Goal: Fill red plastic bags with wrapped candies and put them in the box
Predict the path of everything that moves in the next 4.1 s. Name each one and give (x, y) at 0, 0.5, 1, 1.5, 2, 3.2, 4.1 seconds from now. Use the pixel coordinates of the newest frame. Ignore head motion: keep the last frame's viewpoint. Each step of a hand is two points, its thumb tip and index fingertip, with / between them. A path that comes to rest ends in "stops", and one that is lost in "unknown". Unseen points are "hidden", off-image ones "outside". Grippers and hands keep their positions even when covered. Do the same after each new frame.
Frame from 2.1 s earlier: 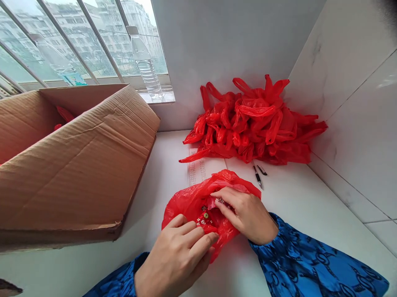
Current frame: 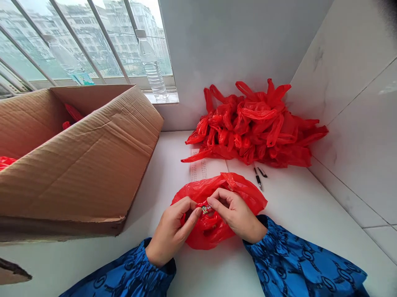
red plastic bag: (216, 210) (214, 214) (213, 211) (209, 203) (206, 205) (198, 217) (198, 216)
red and white wrapped candy: (207, 210) (226, 200) (224, 198) hidden hidden hidden hidden
left hand: (201, 208)/(196, 221) (190, 210)/(191, 216) (177, 210)/(178, 214) (210, 160)/(210, 174) (194, 166)/(197, 159) (164, 178)/(162, 169) (202, 228)/(196, 194)
right hand: (205, 198)/(210, 208) (242, 199)/(232, 198) (245, 177)/(250, 179) (198, 178)/(198, 146) (213, 174)/(207, 180) (291, 232)/(284, 245) (201, 238)/(197, 194)

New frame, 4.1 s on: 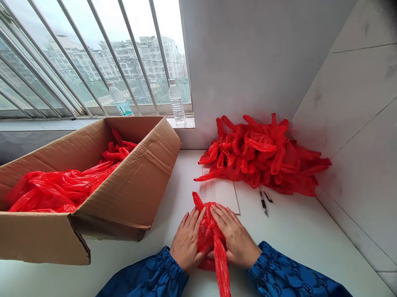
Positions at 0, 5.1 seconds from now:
red plastic bag: (209, 231) (92, 160)
left hand: (211, 243)/(208, 210) (166, 262)/(167, 266)
right hand: (211, 252)/(209, 210) (247, 195)/(238, 192)

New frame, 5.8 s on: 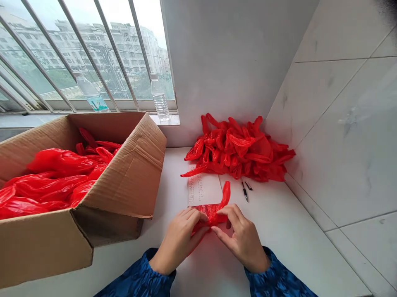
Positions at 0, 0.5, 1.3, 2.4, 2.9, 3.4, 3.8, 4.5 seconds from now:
red plastic bag: (211, 213) (207, 211) (209, 213) (214, 231) (222, 219) (215, 221) (214, 220) (214, 217)
left hand: (206, 225)/(206, 225) (182, 202)/(182, 207) (176, 201)/(177, 199) (187, 255)/(188, 266) (224, 235)/(224, 235) (201, 233)/(202, 218) (201, 217)/(204, 221) (196, 223)/(203, 209)
right hand: (216, 225)/(217, 218) (237, 201)/(236, 203) (249, 194)/(248, 198) (221, 230)/(216, 226) unknown

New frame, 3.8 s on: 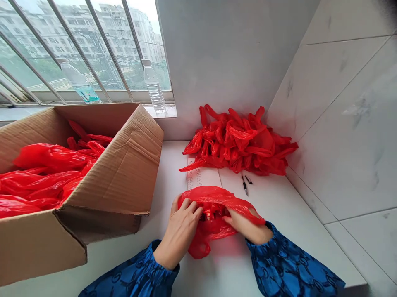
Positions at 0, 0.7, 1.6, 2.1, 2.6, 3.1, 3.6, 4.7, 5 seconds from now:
left hand: (199, 213)/(202, 217) (194, 218)/(201, 204) (197, 208)/(200, 202) (196, 208)/(196, 202) (199, 212)/(201, 217) (201, 217)/(202, 205) (203, 218)/(205, 202) (194, 209)/(194, 219) (194, 209)/(197, 217)
right hand: (227, 216)/(218, 201) (223, 211)/(215, 201) (210, 206)/(209, 201) (208, 211)/(207, 208) (221, 200)/(217, 201) (212, 206)/(210, 205) (216, 200)/(211, 195) (207, 204)/(209, 210) (213, 199)/(212, 203)

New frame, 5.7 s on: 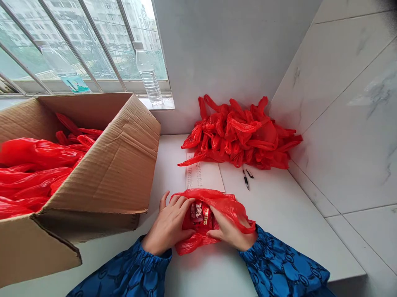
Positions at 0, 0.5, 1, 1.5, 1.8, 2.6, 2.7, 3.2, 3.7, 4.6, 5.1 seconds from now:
red wrapped candy with cartoon face: hidden hidden hidden hidden hidden (209, 202) (207, 205) (203, 208) (202, 211) (203, 206) (201, 207)
left hand: (190, 228)/(197, 203) (184, 222)/(203, 197) (192, 220)/(195, 222) (196, 223)/(193, 221) (198, 224)/(193, 218) (200, 211)/(200, 208) (198, 210)/(200, 209) (194, 208)/(193, 215) (192, 209)/(192, 219) (192, 206)/(191, 221) (193, 206)/(190, 226)
right hand: (207, 231)/(202, 199) (211, 214)/(202, 201) (203, 217)/(208, 210) (201, 218)/(203, 216) (204, 218)/(204, 216) (203, 210)/(205, 200) (201, 214)/(204, 203) (209, 200)/(212, 207) (210, 205)/(211, 211) (211, 201)/(211, 208) (209, 204)/(212, 220)

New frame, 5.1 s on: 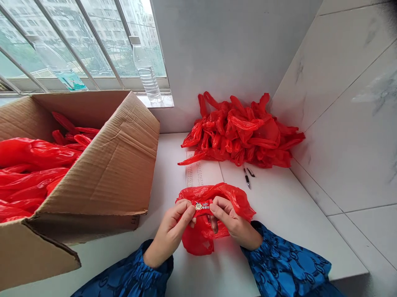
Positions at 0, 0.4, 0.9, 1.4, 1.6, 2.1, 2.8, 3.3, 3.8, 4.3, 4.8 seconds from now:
red plastic bag: (210, 216) (210, 216) (210, 216) (210, 216) (210, 216) (210, 216) (210, 216) (210, 216) (210, 216) (213, 216) (217, 208)
red wrapped candy with cartoon face: (202, 207) (203, 207) (203, 208) (203, 208) (203, 208) (203, 208) (202, 213) (203, 216) (204, 217) (212, 210) (212, 210)
left hand: (194, 207)/(192, 227) (194, 205)/(192, 226) (195, 206)/(193, 226) (195, 206)/(192, 226) (195, 206)/(192, 226) (195, 208)/(192, 227) (197, 211)/(195, 217) (193, 210)/(193, 219) (198, 212)/(195, 222) (208, 224)/(210, 225) (207, 222)/(207, 202)
right hand: (211, 205)/(213, 220) (210, 204)/(214, 220) (210, 204)/(213, 219) (210, 203)/(214, 220) (210, 204)/(214, 221) (212, 204)/(212, 213) (206, 210)/(205, 210) (209, 210)/(207, 214) (208, 213)/(206, 217) (218, 199)/(213, 202) (238, 197)/(230, 197)

